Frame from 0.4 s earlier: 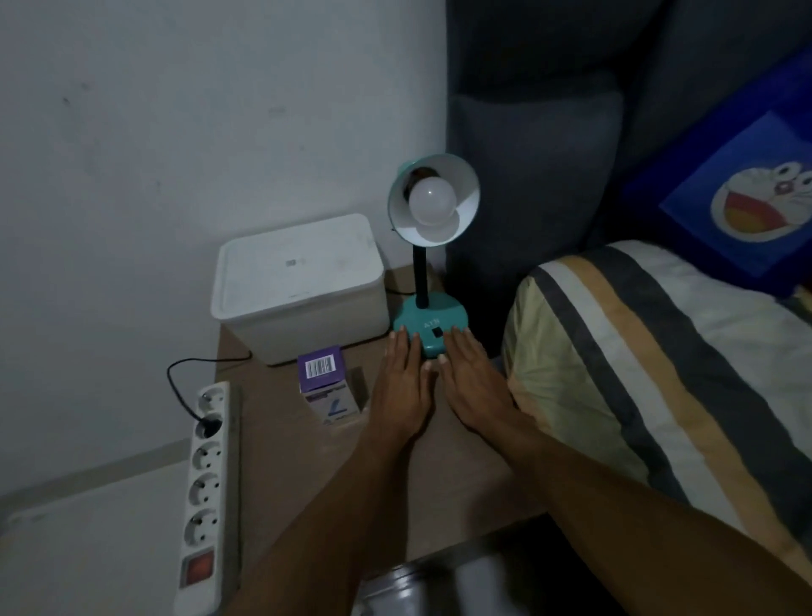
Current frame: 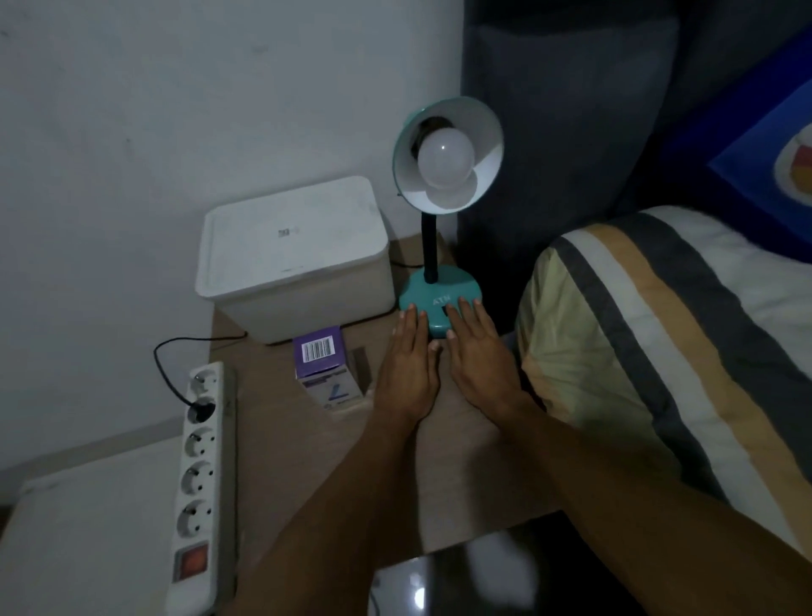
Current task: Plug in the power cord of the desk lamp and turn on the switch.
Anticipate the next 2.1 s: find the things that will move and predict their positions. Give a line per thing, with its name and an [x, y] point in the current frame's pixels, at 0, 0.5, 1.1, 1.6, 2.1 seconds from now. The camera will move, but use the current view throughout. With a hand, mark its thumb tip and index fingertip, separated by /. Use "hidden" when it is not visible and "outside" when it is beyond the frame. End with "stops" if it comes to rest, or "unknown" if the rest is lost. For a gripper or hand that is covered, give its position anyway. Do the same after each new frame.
left hand: [433, 341]/[416, 310] [429, 340]/[417, 312] [429, 340]/[417, 312] [431, 342]/[417, 313] [440, 361]/[420, 318]

